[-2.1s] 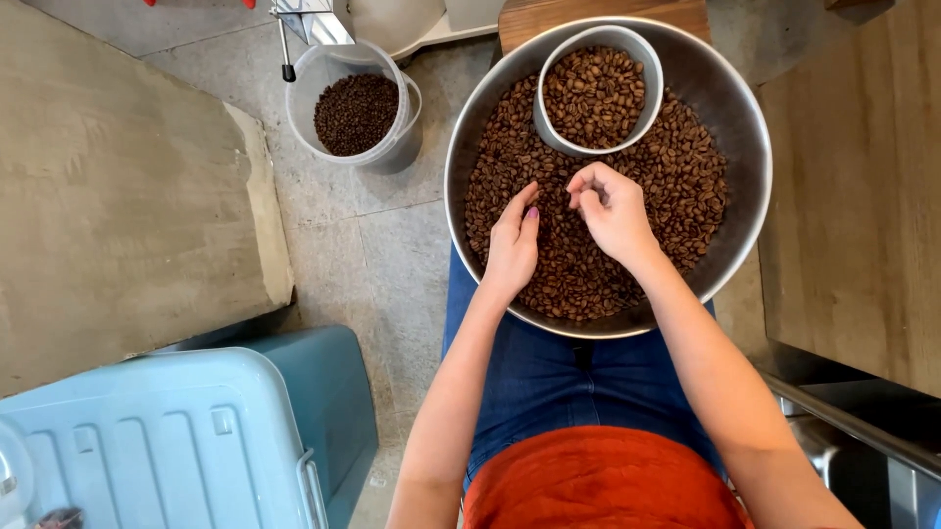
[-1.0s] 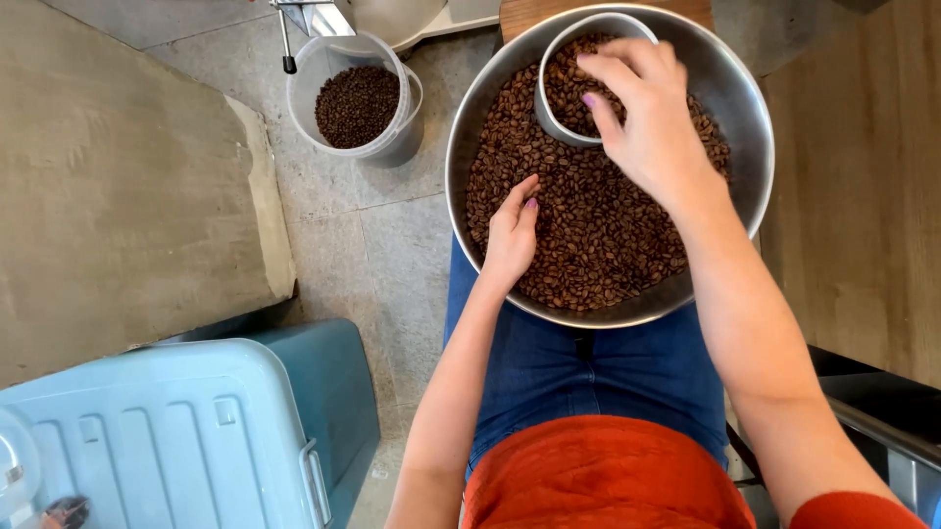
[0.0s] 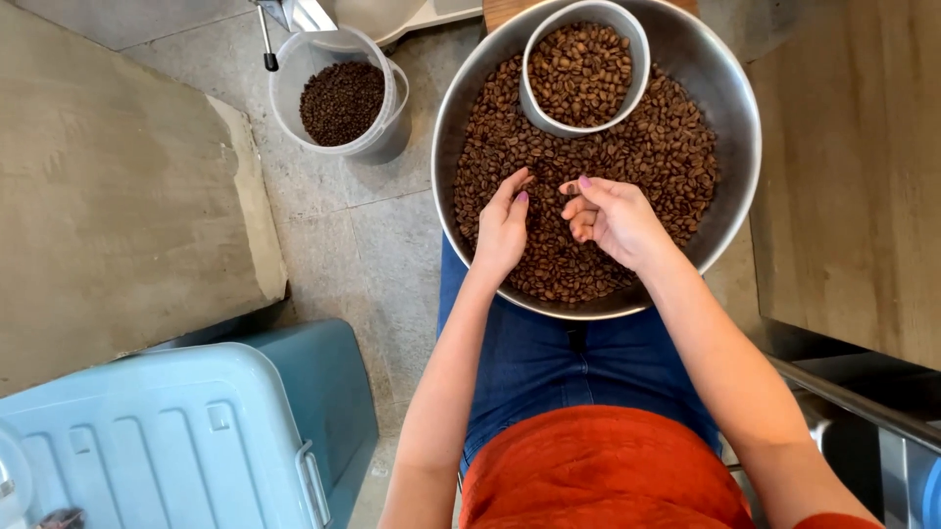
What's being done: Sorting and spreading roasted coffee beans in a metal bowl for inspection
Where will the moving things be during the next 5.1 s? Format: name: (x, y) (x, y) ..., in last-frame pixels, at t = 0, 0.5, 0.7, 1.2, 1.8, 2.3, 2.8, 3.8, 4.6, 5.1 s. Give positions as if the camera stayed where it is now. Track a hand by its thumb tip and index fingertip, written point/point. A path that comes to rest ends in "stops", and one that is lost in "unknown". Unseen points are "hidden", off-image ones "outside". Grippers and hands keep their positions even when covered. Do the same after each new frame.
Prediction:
left hand: (520, 193)/(524, 168) (509, 189)/(521, 166) (504, 189)/(508, 162) (536, 170)/(520, 172) (541, 176)/(523, 183) (543, 174)/(524, 180) (541, 177)/(523, 181) (524, 185)/(525, 183) (540, 175)/(523, 180) (536, 176)/(512, 192)
right hand: (577, 181)/(564, 190) (612, 109)/(599, 88) (634, 98)/(620, 82) (565, 178)/(589, 171) (579, 222)/(569, 196) (553, 240)/(550, 227) (551, 239)/(552, 229) (607, 114)/(605, 86) (570, 241)/(567, 236) (592, 224)/(572, 232)

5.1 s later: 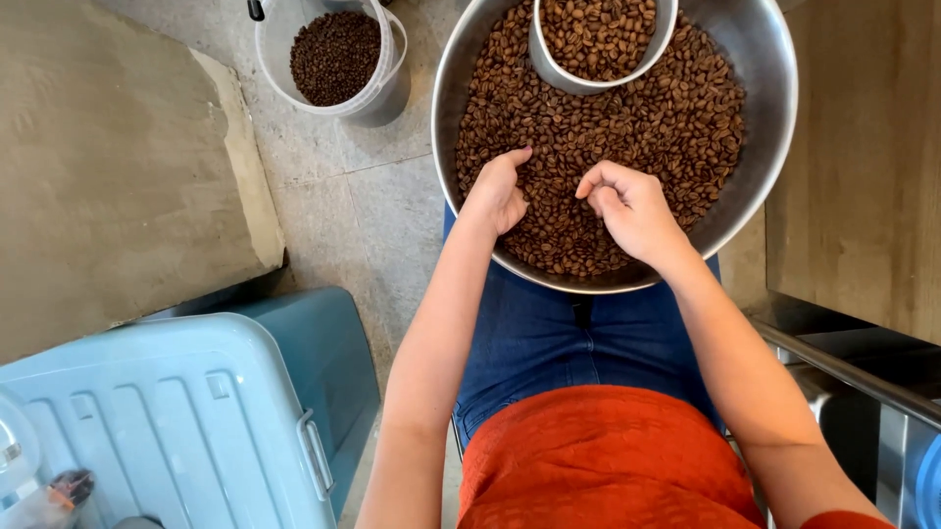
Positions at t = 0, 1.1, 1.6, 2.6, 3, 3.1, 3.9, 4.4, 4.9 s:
pile of roasted coffee beans: (556, 176) (559, 171) (561, 172) (562, 169) (560, 170) (559, 171) (560, 173) (565, 158) (583, 177)
left hand: (544, 138)/(517, 156) (539, 138)/(522, 156) (540, 137)/(521, 156) (545, 131)/(516, 155) (544, 133)/(516, 156) (543, 133)/(515, 157) (541, 133)/(522, 157) (537, 138)/(522, 145) (509, 138)/(515, 118)
right hand: (604, 192)/(582, 200) (582, 187)/(577, 184) (602, 202)/(591, 196) (574, 204)/(564, 197) (573, 209)/(567, 198) (572, 208)/(564, 200) (547, 213)/(536, 209) (563, 185)/(553, 182) unknown

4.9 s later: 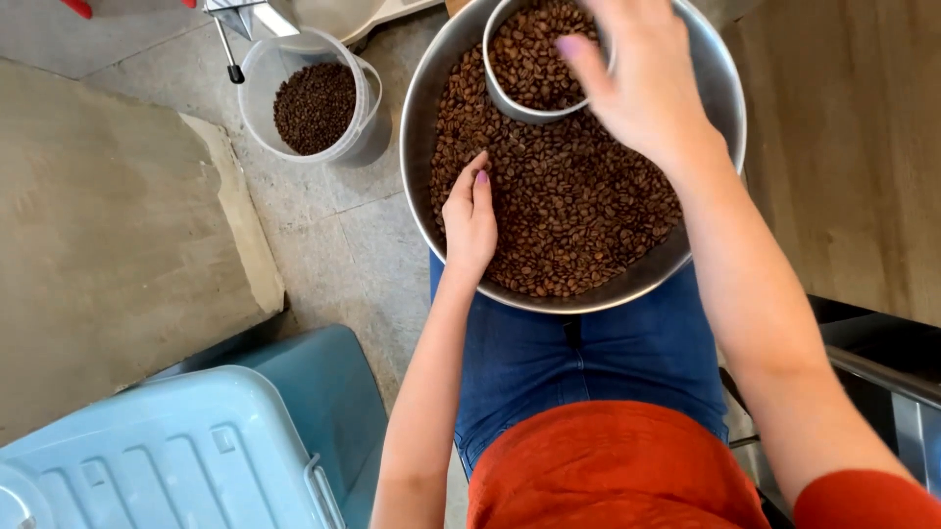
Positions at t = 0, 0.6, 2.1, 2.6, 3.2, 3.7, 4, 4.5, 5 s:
left hand: (480, 175)/(485, 154) (546, 127)/(512, 156) (542, 138)/(526, 163) (524, 158)/(539, 170) (526, 160)/(534, 175) (528, 158)/(546, 174) stops

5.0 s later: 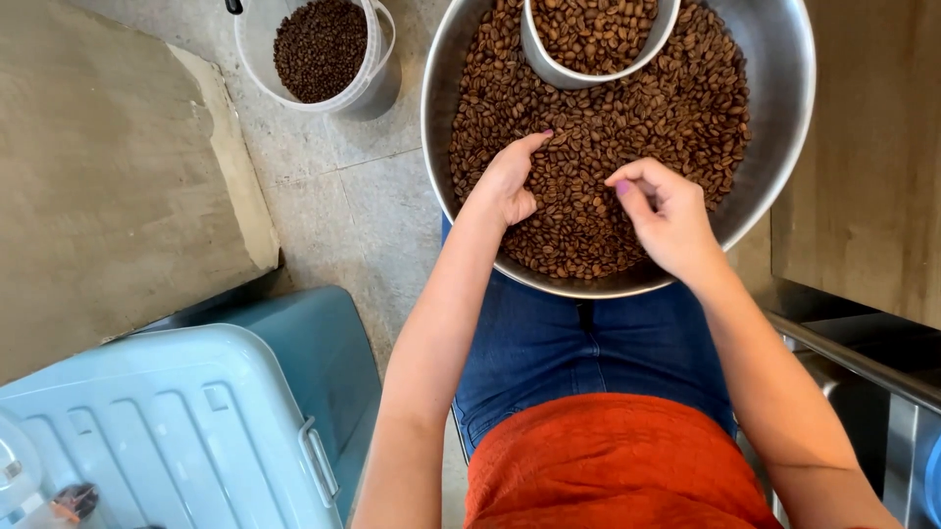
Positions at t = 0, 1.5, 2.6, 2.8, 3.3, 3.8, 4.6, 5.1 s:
left hand: (556, 129)/(566, 145) (560, 130)/(570, 146) (522, 121)/(535, 115) (518, 129)/(524, 122) (572, 129)/(545, 136) (569, 126)/(546, 136) (563, 128)/(547, 138) (557, 126)/(543, 139)
right hand: (628, 186)/(609, 181) (580, 191)/(567, 185) (653, 57)/(648, 33) (652, 146)/(632, 125) (598, 191)/(589, 150) (558, 242)/(554, 230) (608, 213)/(608, 213) (629, 183)/(620, 187)

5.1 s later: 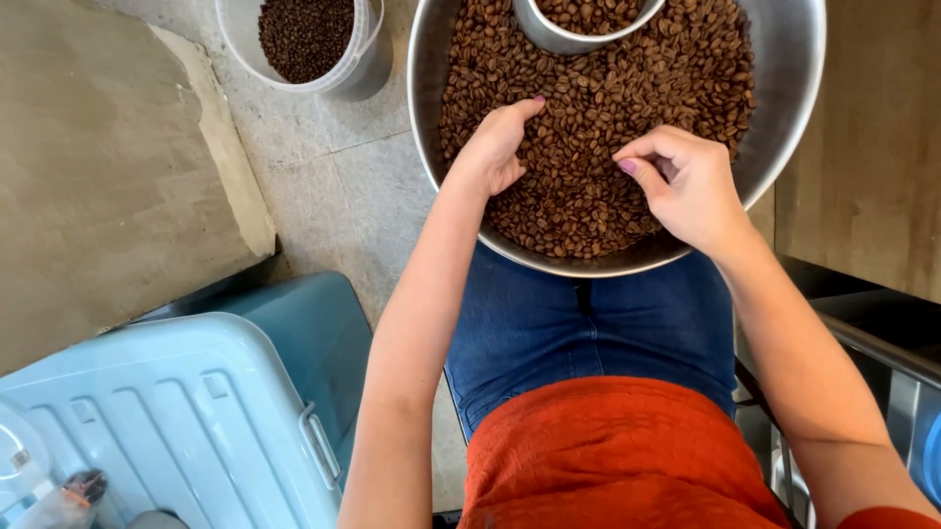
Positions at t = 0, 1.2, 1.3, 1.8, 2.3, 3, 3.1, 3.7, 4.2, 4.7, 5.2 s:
pile of roasted coffee beans: (568, 150) (563, 146) (562, 145) (564, 149) (564, 149) (567, 149) (567, 147) (571, 150) (580, 148) (593, 140) (588, 145)
left hand: (551, 97)/(538, 112) (547, 96)/(541, 109) (547, 97)/(542, 109) (545, 99)/(543, 111) (543, 100)/(545, 111) (540, 101)/(547, 110) (541, 100)/(547, 109) (529, 100)/(546, 102) (532, 101)/(528, 106) (568, 85)/(569, 119) (546, 97)/(579, 128)
right hand: (627, 155)/(617, 159) (576, 185)/(575, 192) (592, 164)/(590, 176) (620, 160)/(599, 173) (605, 173)/(593, 184) (580, 211)/(569, 205) (580, 208)/(570, 207) outside/(670, 20) (723, 23)/(707, 14) (630, 84)/(620, 85) (628, 92)/(607, 88)

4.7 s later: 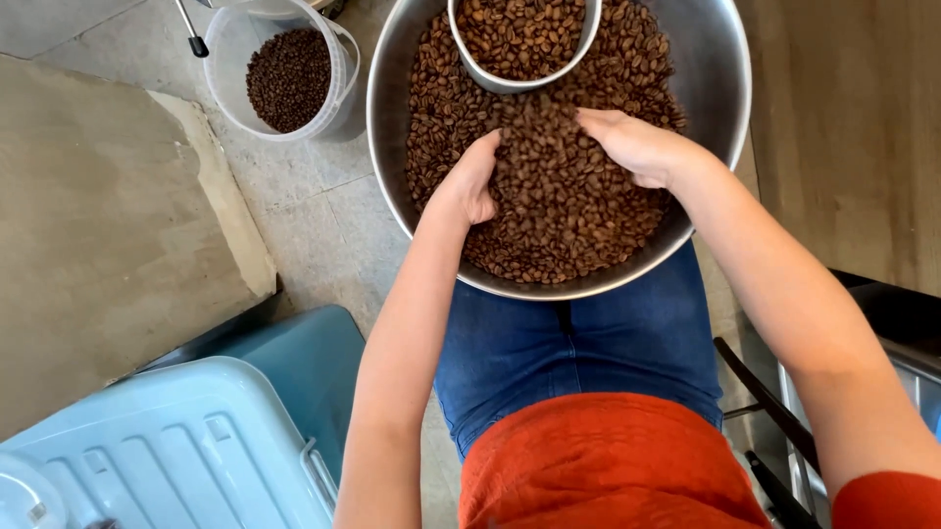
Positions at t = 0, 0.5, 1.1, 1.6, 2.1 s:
left hand: (522, 120)/(532, 148) (506, 131)/(541, 156) (511, 135)/(541, 158) (503, 137)/(534, 151) (503, 134)/(521, 147)
right hand: (578, 115)/(574, 114) (578, 121)/(562, 118) (577, 125)/(554, 129) (577, 121)/(563, 127) (611, 202)/(596, 202)

